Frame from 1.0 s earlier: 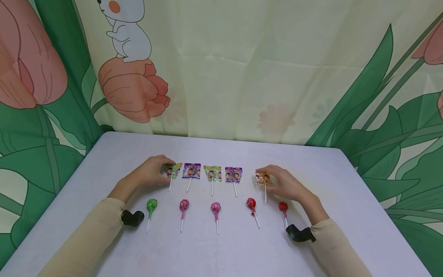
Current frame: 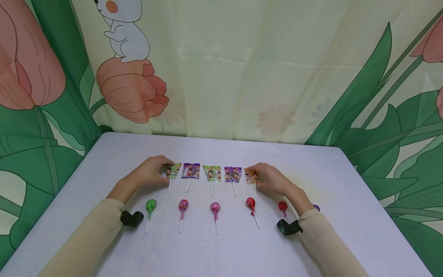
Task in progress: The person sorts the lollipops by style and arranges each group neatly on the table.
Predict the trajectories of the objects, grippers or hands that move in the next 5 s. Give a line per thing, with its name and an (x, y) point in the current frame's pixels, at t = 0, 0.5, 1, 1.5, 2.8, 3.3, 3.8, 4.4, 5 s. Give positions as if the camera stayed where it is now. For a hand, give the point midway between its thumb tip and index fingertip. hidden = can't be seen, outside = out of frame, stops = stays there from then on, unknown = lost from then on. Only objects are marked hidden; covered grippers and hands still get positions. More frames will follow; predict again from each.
round green lollipop: (150, 210) (150, 210) (150, 210) (150, 210) (150, 210) (150, 209) (150, 208) (157, 206) (165, 207)
left hand: (173, 174) (173, 174) (170, 171) (165, 177) (152, 205) (155, 204) (155, 206) (162, 203) (171, 206)
right hand: (255, 177) (255, 179) (249, 181) (237, 189) (191, 206) (182, 207) stops

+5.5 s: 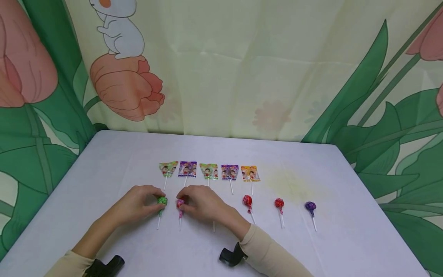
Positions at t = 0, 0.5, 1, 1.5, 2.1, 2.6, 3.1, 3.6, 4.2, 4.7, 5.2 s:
round pink lollipop: (213, 211) (213, 211) (213, 211) (213, 211) (213, 211) (213, 211) (212, 210) (212, 210) (208, 206) (198, 205) (194, 206)
right hand: (180, 204) (177, 202) (182, 200) (195, 199) (207, 200) (211, 203) (212, 206) (212, 206) (208, 201) (198, 200) (193, 201)

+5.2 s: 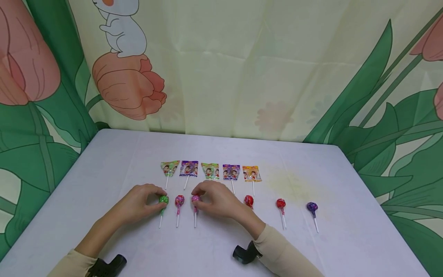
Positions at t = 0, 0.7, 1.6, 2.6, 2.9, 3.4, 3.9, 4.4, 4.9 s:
right hand: (195, 201) (193, 202) (201, 201) (220, 200) (228, 199) (237, 199) (245, 199) (249, 201) (248, 202)

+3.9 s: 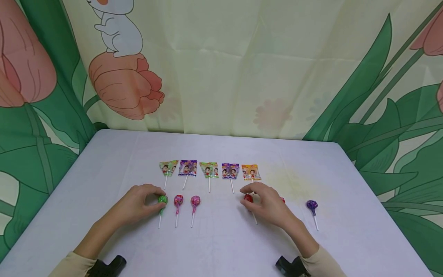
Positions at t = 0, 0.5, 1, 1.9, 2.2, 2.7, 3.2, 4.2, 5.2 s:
round red lollipop: (250, 203) (250, 203) (249, 203) (241, 202) (236, 202) (227, 202) (219, 202) (212, 204) (212, 205)
right hand: (244, 198) (248, 200) (247, 202) (238, 199) (233, 198) (224, 199) (217, 198) (209, 201) (222, 200)

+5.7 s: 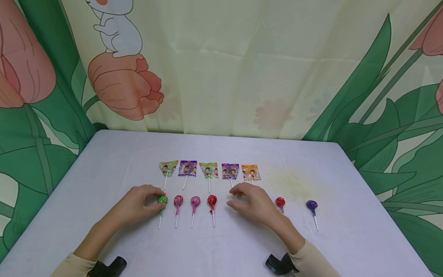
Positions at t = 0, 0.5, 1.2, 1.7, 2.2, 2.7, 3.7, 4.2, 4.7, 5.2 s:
round red lollipop: (281, 207) (281, 207) (281, 207) (281, 207) (281, 207) (281, 207) (282, 206) (279, 206) (272, 204) (265, 203)
right hand: (231, 200) (240, 199) (254, 196) (264, 195) (273, 198) (276, 200) (277, 202) (275, 201) (268, 199) (261, 198)

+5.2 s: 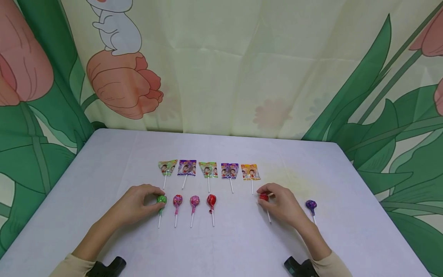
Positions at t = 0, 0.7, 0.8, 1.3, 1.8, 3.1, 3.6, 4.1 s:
round red lollipop: (265, 203) (256, 203) (253, 203) (245, 203) (236, 203) (228, 204) stops
right hand: (261, 198) (250, 198) (249, 198) (240, 199) (232, 200) (225, 201) (230, 201) (239, 201)

